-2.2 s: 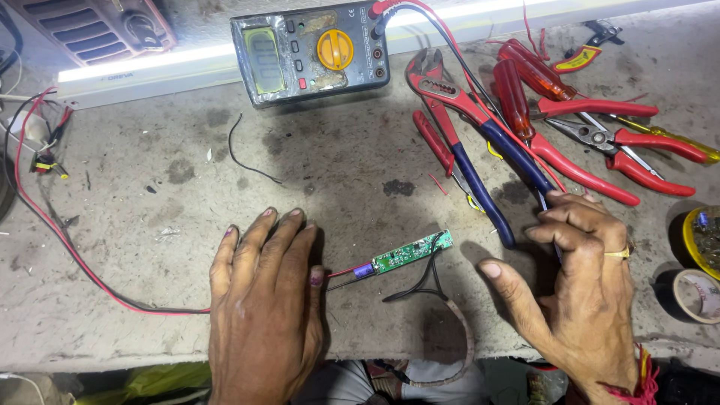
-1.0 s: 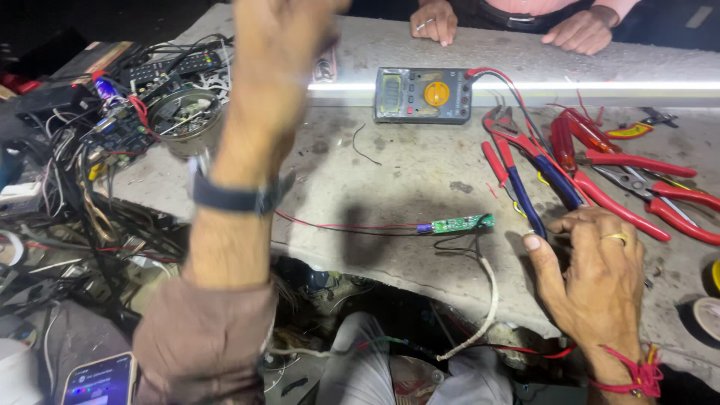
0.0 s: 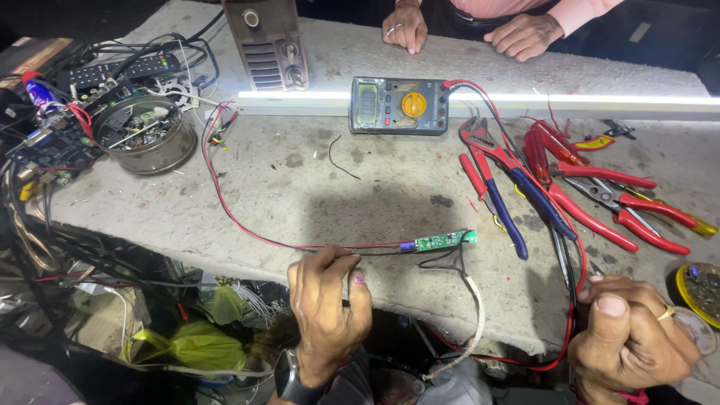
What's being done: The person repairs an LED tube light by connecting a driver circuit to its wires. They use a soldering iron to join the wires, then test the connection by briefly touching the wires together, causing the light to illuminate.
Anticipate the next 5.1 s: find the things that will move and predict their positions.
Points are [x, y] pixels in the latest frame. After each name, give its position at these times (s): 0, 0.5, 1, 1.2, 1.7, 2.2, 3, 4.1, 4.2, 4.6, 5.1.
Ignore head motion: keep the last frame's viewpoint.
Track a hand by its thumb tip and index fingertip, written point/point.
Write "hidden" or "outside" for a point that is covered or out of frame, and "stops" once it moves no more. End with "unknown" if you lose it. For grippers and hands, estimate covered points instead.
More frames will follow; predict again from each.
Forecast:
green LED driver circuit board: [439, 241] [439, 245] [426, 230] [428, 235] [426, 236] [415, 238] [423, 241] [427, 240] [423, 239] [341, 163] [286, 169]
white power cable with black leads: [480, 317] [480, 317] [480, 317] [480, 317] [479, 316] [487, 307] [486, 311] [484, 319] [476, 320] [389, 258] [314, 250]
left hand: [357, 272]/[354, 255] [400, 261]/[393, 234] [391, 231]/[386, 220] [390, 238]/[386, 222] [385, 249]/[386, 233] [378, 252]/[377, 246] [379, 258]/[384, 248] [390, 256]/[388, 238] [385, 250]/[382, 236] [292, 173]/[295, 160] [252, 175]/[252, 167]
right hand: [612, 292]/[594, 314] [606, 283]/[594, 316] [593, 277]/[589, 309] [583, 294]/[586, 306] [472, 300]/[484, 296] [483, 283]/[494, 285] [483, 286]/[494, 291] [470, 299]/[485, 296] [464, 299]/[478, 295] [385, 232]/[388, 243] [306, 218]/[325, 223]

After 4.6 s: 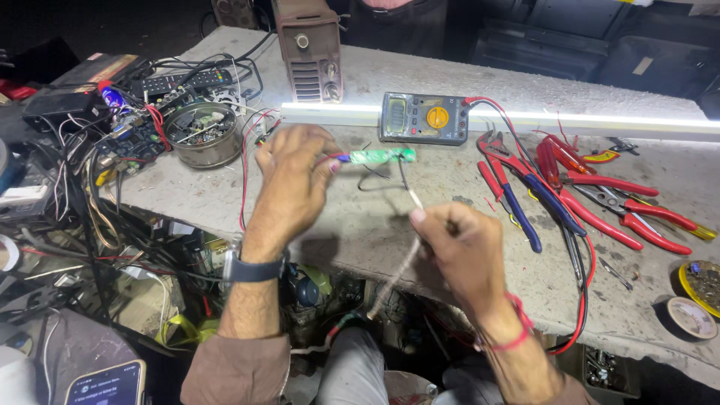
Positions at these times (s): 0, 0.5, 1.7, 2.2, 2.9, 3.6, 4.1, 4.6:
green LED driver circuit board: [378, 156] [323, 167] [327, 184] stops
white power cable with black leads: [419, 236] [348, 236] [326, 240] [319, 232] [289, 233] [282, 246] [286, 241] [298, 234]
left hand: [335, 166]/[338, 155] [292, 173]/[292, 166] [323, 274]/[295, 257] [306, 265]/[297, 255] [271, 255]/[261, 247] [243, 279]/[238, 272] [258, 278]/[248, 268] [283, 255]/[282, 243]
right hand: [415, 216]/[416, 227] [342, 207]/[356, 214] [390, 274]/[396, 272] [466, 283]/[471, 274] [525, 247]/[560, 215] [551, 246]/[554, 242] [527, 252]/[545, 234] [630, 214]/[620, 203]

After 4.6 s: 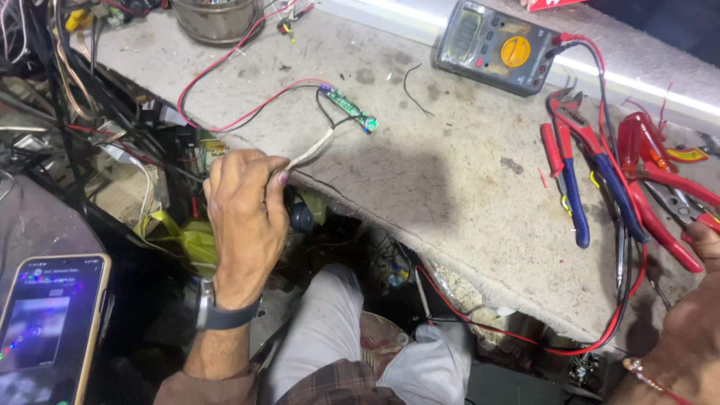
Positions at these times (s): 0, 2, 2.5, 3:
left hand: [281, 176]/[282, 161] [247, 254]/[237, 238] [225, 260]/[219, 249] [341, 321]/[333, 297]

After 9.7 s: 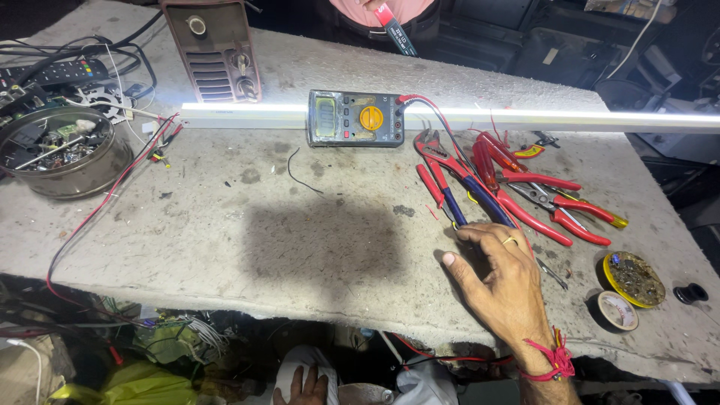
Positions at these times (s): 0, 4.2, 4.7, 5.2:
right hand: [445, 259]/[460, 236] [450, 265]/[466, 224] [495, 231]/[521, 185] [519, 211]/[550, 170]

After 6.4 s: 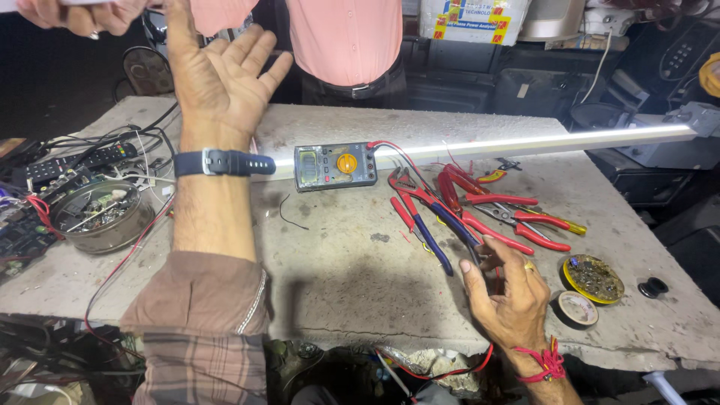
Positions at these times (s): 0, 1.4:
unlit white LED tube light: [68, 4] [348, 242]
left hand: outside/[226, 25] [363, 238]/[358, 212]
right hand: [466, 265]/[489, 236] [617, 332]/[630, 298]

